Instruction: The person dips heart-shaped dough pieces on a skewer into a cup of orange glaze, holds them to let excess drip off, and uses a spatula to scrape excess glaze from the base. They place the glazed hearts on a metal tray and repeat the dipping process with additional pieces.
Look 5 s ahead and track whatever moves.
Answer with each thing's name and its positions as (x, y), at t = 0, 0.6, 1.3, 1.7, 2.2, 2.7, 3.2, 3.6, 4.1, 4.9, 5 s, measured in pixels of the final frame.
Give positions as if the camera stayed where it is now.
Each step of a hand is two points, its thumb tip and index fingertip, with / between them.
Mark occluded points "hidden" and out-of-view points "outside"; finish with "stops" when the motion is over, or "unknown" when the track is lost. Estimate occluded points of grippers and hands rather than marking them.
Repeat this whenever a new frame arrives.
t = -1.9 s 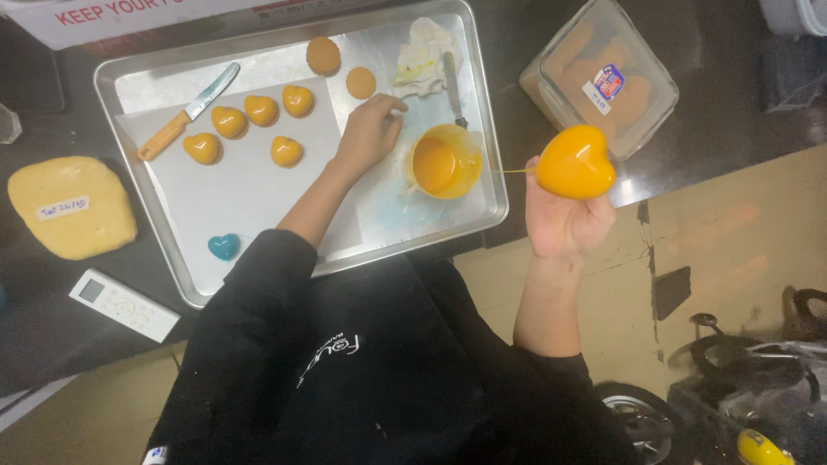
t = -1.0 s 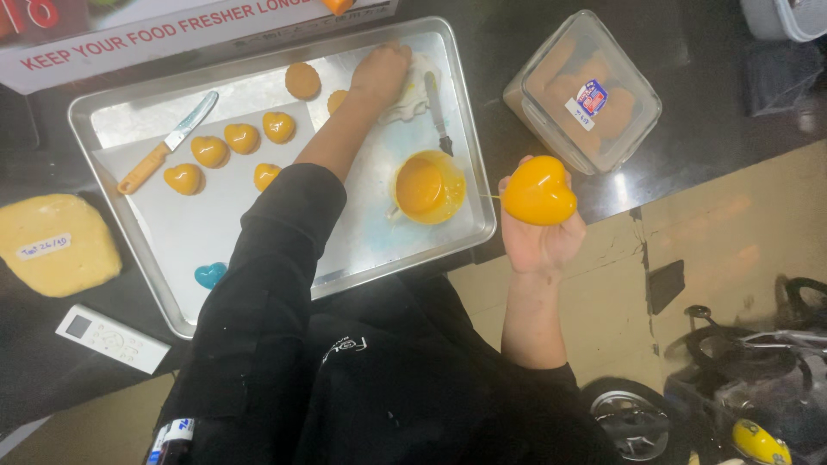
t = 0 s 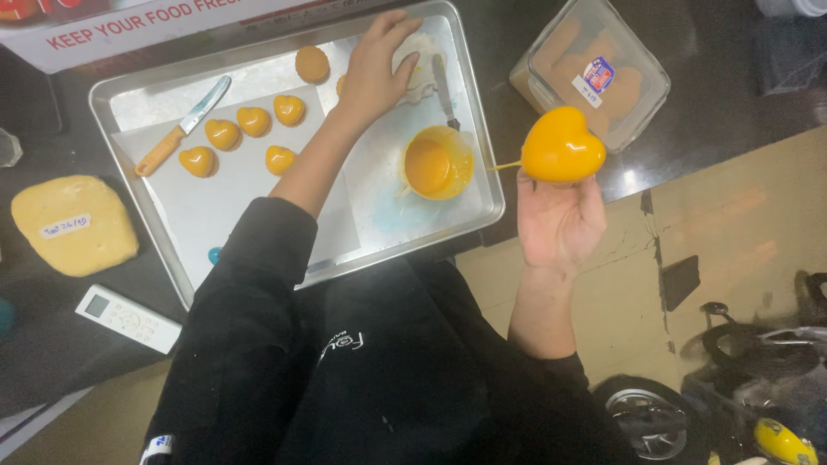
yellow glazed heart on a skewer: (562, 146) (580, 156) (569, 163) (570, 148) (575, 144) (572, 141) (498, 131) (480, 128) (481, 129) (542, 136) (562, 133)
crumpled stained white tissue: (417, 70) (400, 80) stops
left hand: (416, 58)/(418, 21) (392, 214)/(389, 191) (394, 215)/(395, 197) stops
right hand: (592, 171)/(585, 140) (600, 177)/(595, 142) (585, 178)/(583, 142) (579, 172)/(572, 138) (577, 168)/(571, 138) (581, 168)/(574, 141) (617, 194)/(605, 185) (621, 212)/(606, 195) (623, 210)/(608, 191) (587, 173)/(579, 161) (578, 174)/(570, 151)

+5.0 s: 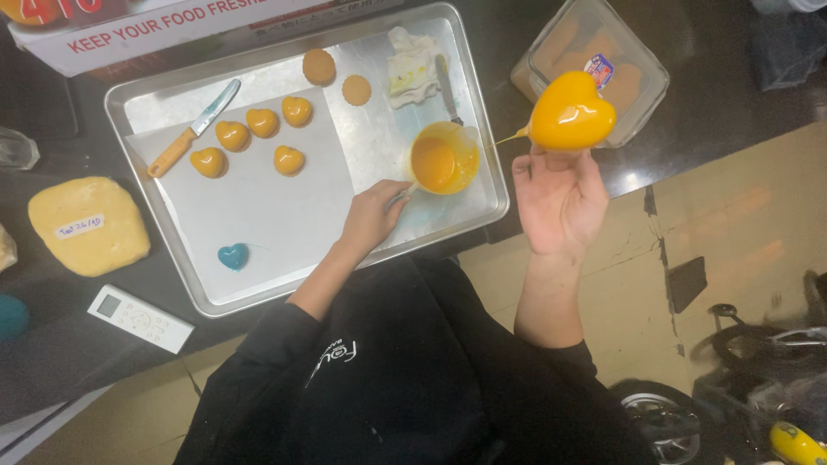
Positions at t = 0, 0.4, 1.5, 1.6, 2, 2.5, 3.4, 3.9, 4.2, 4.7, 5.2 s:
yellow glazed heart on a skewer: (571, 112) (605, 121) (604, 122) (604, 122) (603, 122) (531, 113) (584, 123) (637, 132) (648, 130) (542, 108) (530, 110)
plastic cup of orange glaze: (443, 159) (443, 159) (443, 159) (443, 159) (442, 160) (458, 143) (475, 124) (462, 121) (457, 123) (474, 116) (465, 118)
left hand: (407, 200)/(409, 185) (406, 203)/(408, 187) (407, 202)/(407, 186) (407, 201)/(408, 186) (408, 202)/(408, 186) (435, 187)/(422, 177) (440, 194)/(420, 183) (430, 189)/(410, 175) (430, 186)/(404, 176) (437, 189)/(408, 180) (429, 192)/(406, 180)
right hand: (588, 152)/(580, 130) (594, 150)/(588, 127) (595, 150)/(590, 124) (596, 149)/(591, 123) (594, 149)/(589, 123) (570, 154)/(567, 145) (598, 163)/(590, 133) (631, 163)/(628, 136) (641, 158)/(635, 133) (588, 145)/(582, 134) (607, 150)/(600, 141)

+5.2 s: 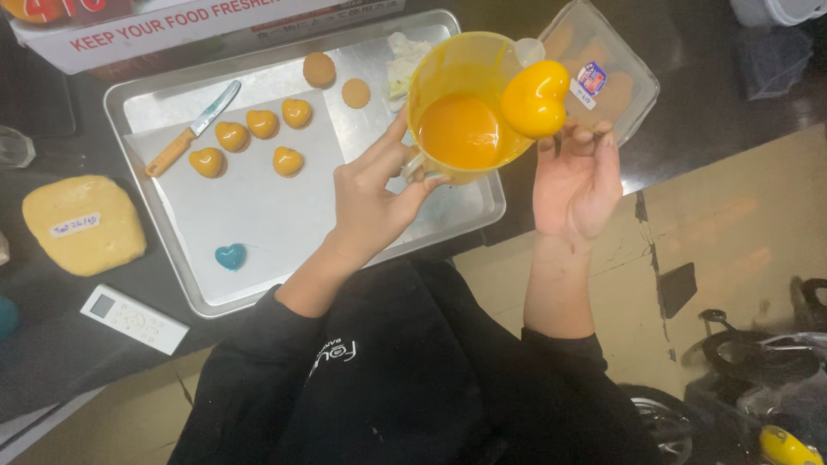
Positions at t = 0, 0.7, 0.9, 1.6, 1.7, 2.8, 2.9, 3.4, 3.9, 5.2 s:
yellow glazed heart on a skewer: (535, 99) (537, 83) (547, 77) (606, 73) (610, 73) (576, 119) (584, 127) (603, 94) (605, 67) (492, 83)
plastic cup of orange glaze: (473, 105) (476, 101) (473, 98) (471, 100) (471, 101) (465, 82) (463, 82) (479, 108) (481, 100) (438, 152)
left hand: (436, 180)/(413, 167) (443, 180)/(414, 169) (441, 178)/(411, 168) (438, 177)/(407, 169) (438, 176)/(408, 168) (432, 162)/(400, 154) (432, 159)/(399, 154) (439, 181)/(403, 176) (438, 182)/(408, 169) (416, 193)/(400, 183)
right hand: (611, 139)/(604, 130) (615, 133)/(608, 123) (620, 133)/(614, 123) (648, 138)/(647, 125) (651, 138)/(651, 125) (630, 146)/(623, 134) (633, 145)/(622, 132) (655, 129)/(651, 118) (655, 128)/(654, 116) (621, 140)/(611, 131)

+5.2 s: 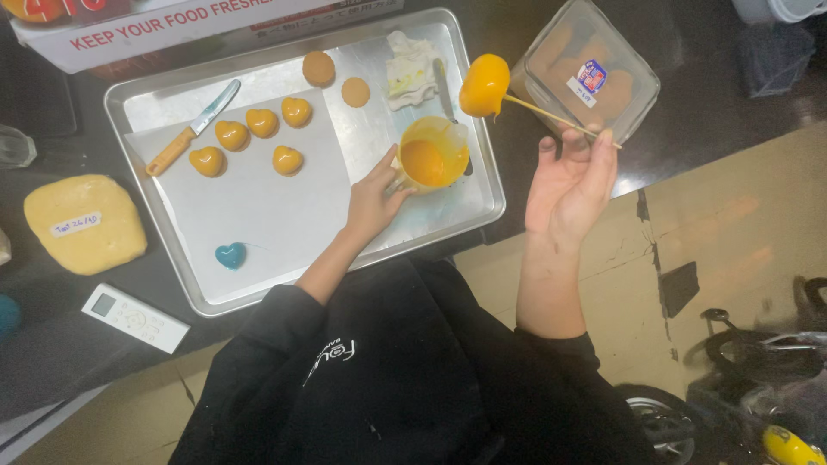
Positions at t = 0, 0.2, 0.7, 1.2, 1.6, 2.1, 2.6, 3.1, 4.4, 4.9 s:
yellow glazed heart on a skewer: (485, 85) (485, 94) (474, 60) (443, 48) (448, 60) (530, 129) (538, 141) (534, 131) (562, 91) (550, 97)
left hand: (412, 192)/(396, 183) (409, 192)/(394, 179) (400, 178)/(402, 159) (461, 146)/(470, 134) (457, 158)/(456, 151) (405, 117)/(448, 121) (445, 108)/(507, 157) (436, 137)/(498, 161) (479, 194)/(512, 153) (477, 182)/(501, 125)
right hand: (611, 142)/(602, 132) (607, 138)/(594, 133) (527, 156)/(522, 145) (482, 180)/(479, 165) (462, 183)/(466, 169) (480, 176)/(482, 172) (490, 179)/(492, 171) (490, 170)/(494, 159) (504, 156)/(506, 147) (503, 150)/(510, 147)

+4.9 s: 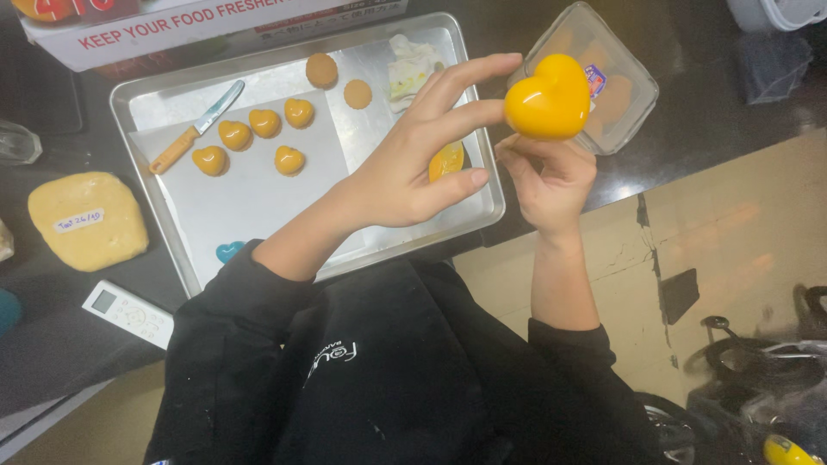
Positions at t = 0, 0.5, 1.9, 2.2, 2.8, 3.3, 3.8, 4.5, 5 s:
yellow glazed heart on a skewer: (549, 98) (551, 73) (599, 102) (568, 97) (598, 63) (565, 96) (585, 65) (501, 126) (501, 125)
left hand: (477, 179)/(501, 124) (478, 183)/(504, 124) (461, 148)/(492, 91) (469, 156)/(500, 99) (470, 176)/(507, 127) (470, 159)/(502, 106) (462, 167)/(502, 115) (375, 173)/(408, 134) (383, 173)/(395, 142)
right hand: (503, 149)/(510, 147) (510, 138)/(519, 135) (521, 143)/(533, 142) (512, 143)/(526, 140) (526, 131)/(537, 127) (514, 138)/(523, 136) (523, 131)/(533, 130) (489, 167)/(495, 163) (488, 167)/(494, 162)

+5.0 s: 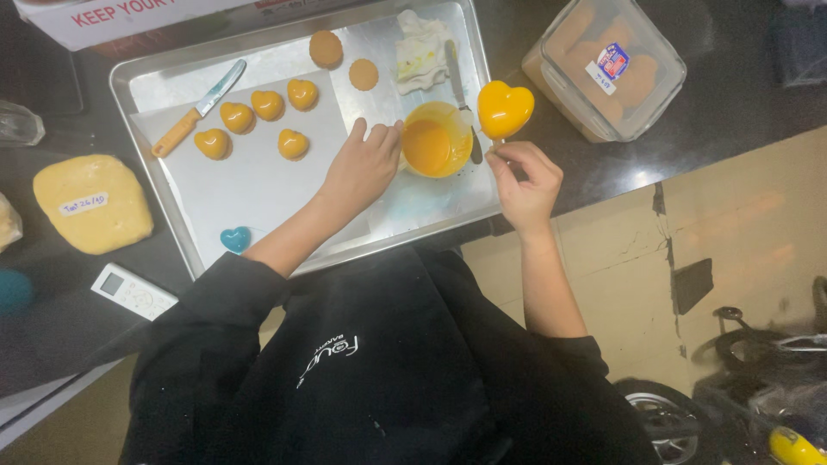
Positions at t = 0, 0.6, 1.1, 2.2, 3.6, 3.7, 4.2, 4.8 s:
yellow glazed heart on a skewer: (505, 110) (530, 84) (517, 78) (531, 69) (546, 76) (545, 73) (559, 62) (557, 74)
left hand: (383, 160)/(395, 127) (406, 140)/(452, 101) (438, 143)/(481, 103) (443, 161)/(488, 109) (436, 142)/(486, 86) (444, 146)/(494, 90) (447, 166)/(492, 119) (452, 148)/(494, 90)
right hand: (491, 155)/(497, 150) (488, 158)/(496, 154) (488, 143)/(495, 137) (502, 130)/(510, 125) (508, 127)/(518, 123) stops

